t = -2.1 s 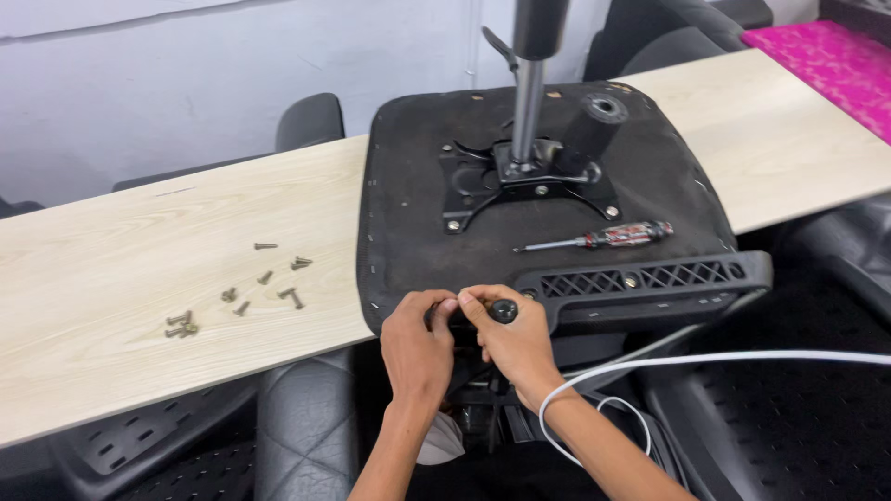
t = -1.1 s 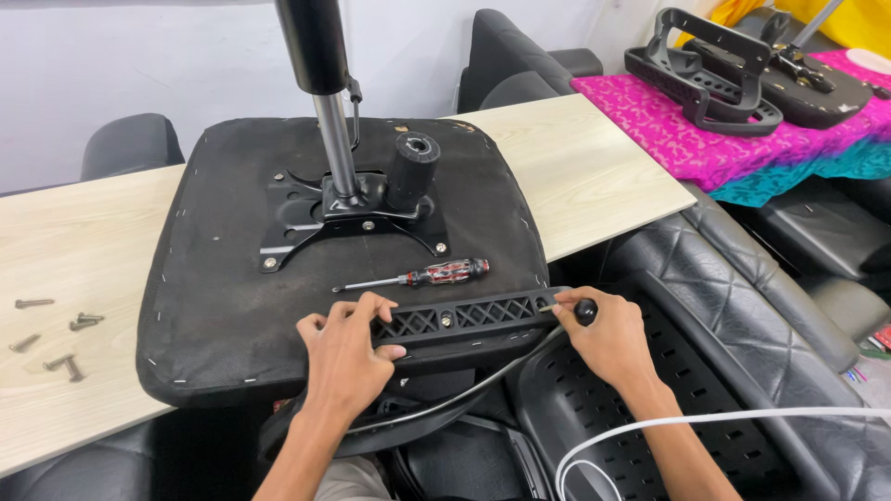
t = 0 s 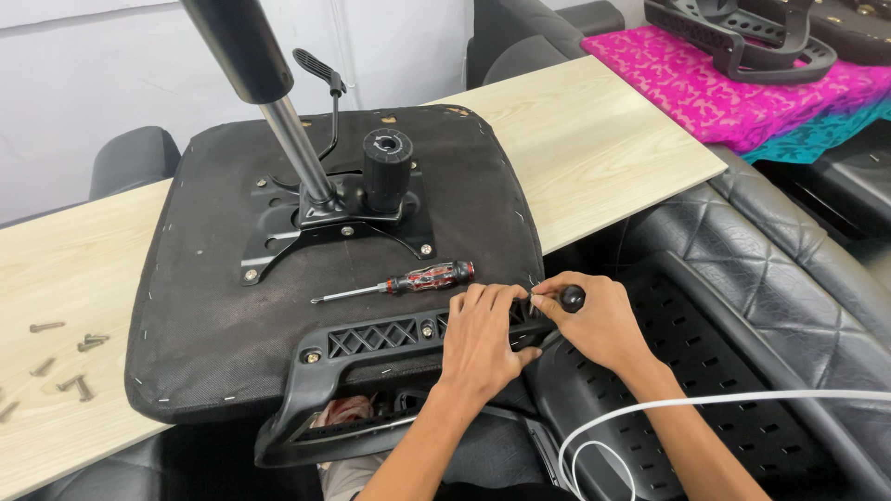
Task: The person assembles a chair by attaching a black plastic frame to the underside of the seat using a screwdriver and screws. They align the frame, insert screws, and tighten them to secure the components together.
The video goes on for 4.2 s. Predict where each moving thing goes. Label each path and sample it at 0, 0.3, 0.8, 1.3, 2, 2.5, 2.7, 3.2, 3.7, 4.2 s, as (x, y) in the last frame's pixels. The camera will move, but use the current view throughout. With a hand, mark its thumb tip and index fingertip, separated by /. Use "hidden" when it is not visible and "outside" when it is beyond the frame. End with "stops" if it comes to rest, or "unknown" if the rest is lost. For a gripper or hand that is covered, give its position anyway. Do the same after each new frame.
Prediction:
black-handled screwdriver: (571, 301) (566, 301) (568, 302) (576, 295) (573, 298) (560, 300) (559, 293) (548, 286) (579, 364) (596, 303)
left hand: (535, 354)/(523, 294) (532, 350)/(511, 311) (538, 345)/(511, 301) (534, 346)/(499, 315) (536, 341)/(507, 311) (532, 339)/(506, 312) (533, 338)/(504, 314) (536, 327)/(522, 305) (527, 313)/(526, 297) (528, 310)/(525, 302)
right hand: (537, 299)/(540, 288) (534, 306)/(531, 282) (533, 310)/(540, 298) (539, 303)/(546, 292) (539, 306)/(555, 300) (536, 310)/(549, 305) (533, 307)/(546, 306) (526, 308)/(540, 301) (520, 301)/(545, 311) (618, 241)/(637, 236)

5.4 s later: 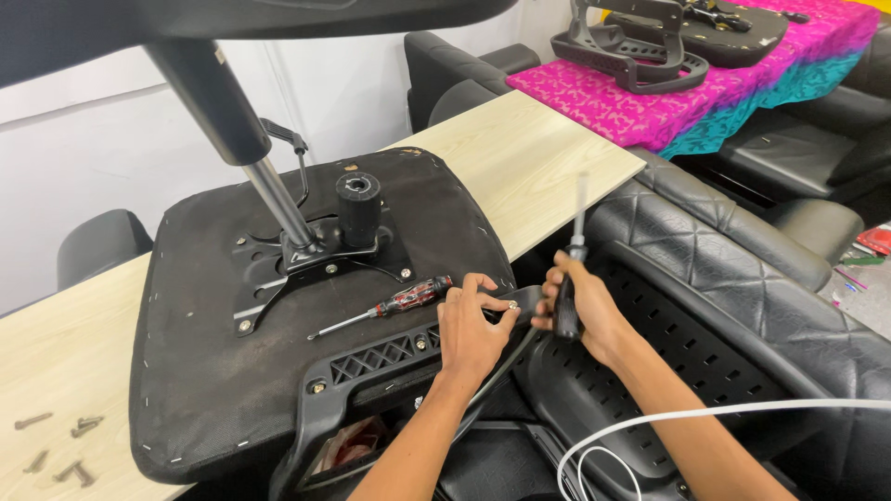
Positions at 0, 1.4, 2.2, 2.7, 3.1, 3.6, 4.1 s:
black-handled screwdriver: (572, 264) (581, 210) (584, 214) (580, 213) (577, 230) (581, 202) (557, 224)
left hand: (514, 308)/(493, 285) (518, 308)/(496, 283) (525, 315)/(507, 287) (514, 305)/(500, 294) (522, 316)/(510, 308) stops
right hand: (560, 253)/(556, 281) (559, 193)/(582, 233) (567, 197)/(579, 232) (555, 194)/(568, 232) (555, 210)/(571, 246) (556, 186)/(575, 225) (535, 198)/(554, 231)

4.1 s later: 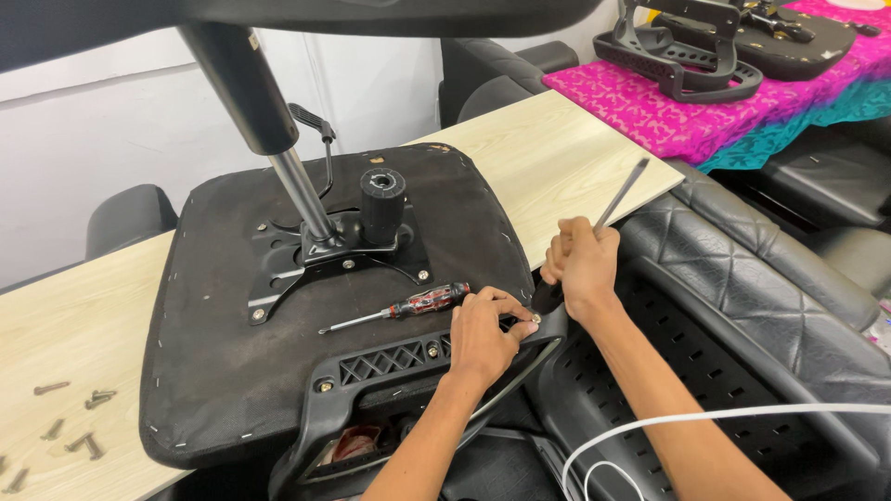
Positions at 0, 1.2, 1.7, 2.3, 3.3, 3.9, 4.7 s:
black-handled screwdriver: (588, 242) (616, 216) (597, 308) (598, 323) (599, 343) (586, 352) (597, 357)
metal screw: (536, 319) (528, 311) (496, 300) (494, 306) (542, 340) (542, 340) (531, 331)
left hand: (533, 330)/(529, 321) (534, 322)/(523, 308) (498, 307)/(499, 292) (494, 310)/(499, 299) (541, 341)/(543, 333) (544, 342)/(539, 333) (534, 344)/(532, 337)
right hand: (567, 213)/(584, 249) (595, 192)/(616, 234) (559, 320)/(563, 296) (564, 337)/(572, 293) (557, 363)/(569, 324) (566, 349)/(575, 319) (579, 375)/(583, 331)

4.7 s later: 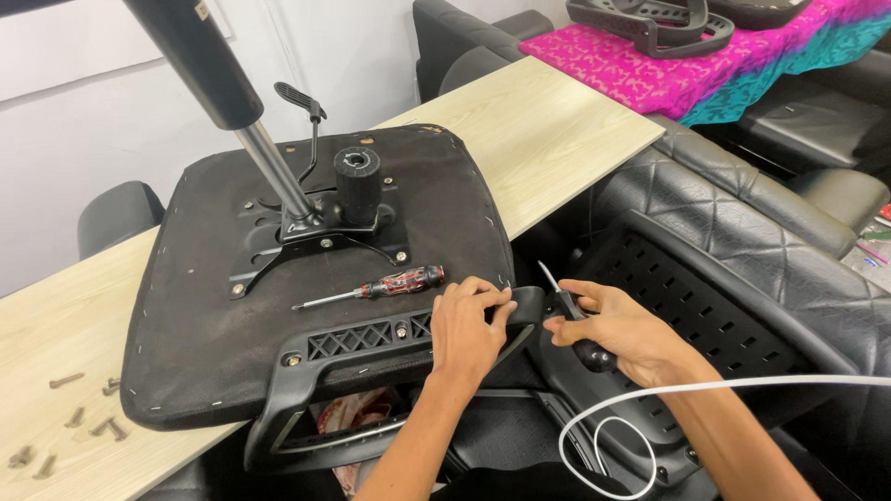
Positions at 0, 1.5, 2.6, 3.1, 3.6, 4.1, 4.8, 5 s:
black-handled screwdriver: (574, 313) (590, 259) (559, 253) (548, 268) (580, 260) (556, 265) stops
metal screw: (507, 292) (504, 304) (504, 308) stops
left hand: (511, 305)/(509, 299) (506, 309)/(475, 289) (506, 313)/(489, 292) (513, 314)/(497, 301) (514, 319)/(498, 309) stops
right hand: (556, 331)/(560, 290) (650, 197)/(637, 220) (619, 170)/(601, 200) (571, 218)/(554, 249) (673, 180)/(643, 208) (630, 186)/(605, 219) (619, 187)/(595, 225) (622, 186)/(598, 223)

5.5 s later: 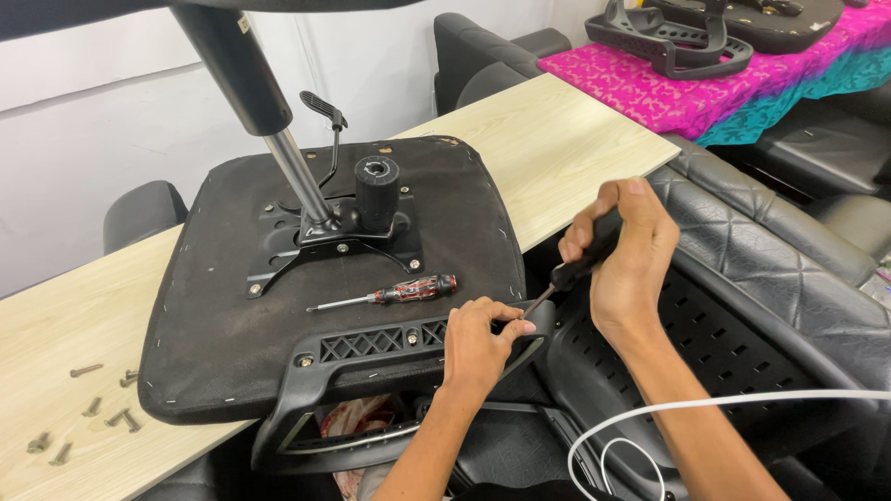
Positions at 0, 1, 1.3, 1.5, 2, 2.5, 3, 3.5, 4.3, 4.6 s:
black plastic armrest frame: (412, 340) (409, 337) (409, 340) (412, 341) (413, 342) (413, 339) (411, 337) (413, 337) (414, 340) (394, 343)
black-handled screwdriver: (572, 267) (569, 241) (570, 247) (576, 241) (565, 243) (568, 253) (576, 256) (571, 242) (565, 246) (629, 228)
metal screw: (522, 317) (515, 306) (512, 308) (516, 315) (517, 316) (518, 322) (519, 320) (516, 306) (510, 306) (460, 306)
left hand: (532, 326)/(519, 316) (522, 312)/(511, 308) (518, 315)/(509, 306) (519, 319)/(501, 300) (519, 320)/(502, 298) (522, 328)/(512, 309) (534, 325)/(511, 309) (528, 313)/(506, 305) (514, 310)/(504, 304) (448, 293)/(448, 291)
right hand: (640, 183)/(603, 212) (582, 217)/(606, 157) (571, 222)/(615, 170) (577, 217)/(612, 159) (573, 238)/(593, 174) (559, 254)/(606, 181) (572, 255)/(631, 190) (574, 238)/(620, 173) (561, 242)/(616, 190) (624, 207)/(680, 163)

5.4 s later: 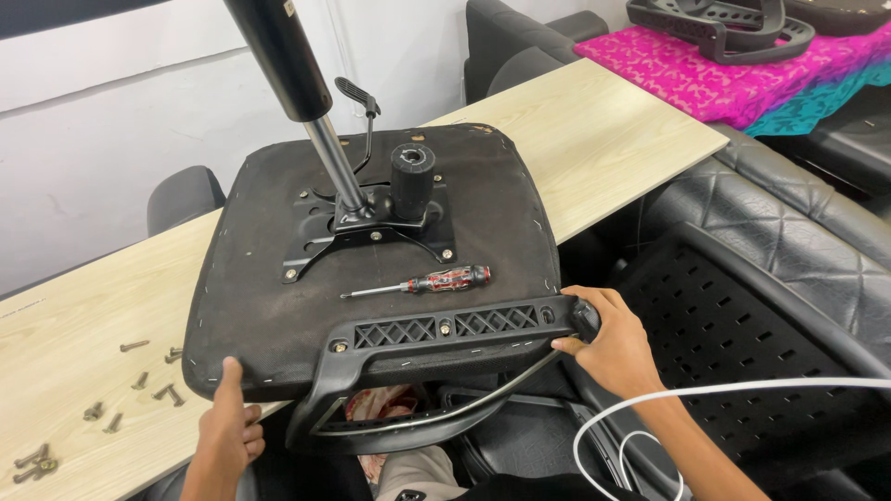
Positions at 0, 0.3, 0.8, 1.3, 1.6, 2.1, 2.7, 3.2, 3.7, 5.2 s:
black chair seat with gas lift: (372, 260) (370, 259) (368, 258) (365, 262) (385, 259) (396, 254) (419, 259) (419, 250) (427, 225) (430, 231)
black plastic armrest frame: (445, 328) (443, 327) (439, 325) (435, 329) (470, 309) (499, 274) (538, 258) (552, 225) (559, 163) (567, 137)
black-handled screwdriver: (585, 320) (584, 316) (581, 319) (590, 343) (626, 340) (598, 340) (580, 342) (592, 315) (625, 247) (551, 145)
red patterned screwdriver: (420, 284) (420, 284) (420, 284) (420, 284) (436, 273) (455, 250) (490, 239) (500, 214) (489, 164) hidden
left hand: (228, 364)/(248, 390) (244, 361)/(279, 405) (245, 361)/(274, 403) (249, 351)/(267, 398) (289, 362)/(305, 404) (266, 378)/(300, 430) (358, 386)/(375, 433) (387, 381)/(404, 429) (413, 347)/(444, 373) (423, 324)/(441, 379)
right hand: (556, 345)/(566, 294) (554, 341)/(564, 290) (549, 341)/(562, 290) (552, 339)/(578, 322) (580, 298)/(602, 275) (569, 267)/(572, 280) (528, 264)/(543, 299) (548, 238)/(564, 250) (557, 178)/(575, 187) (475, 171)/(476, 156)

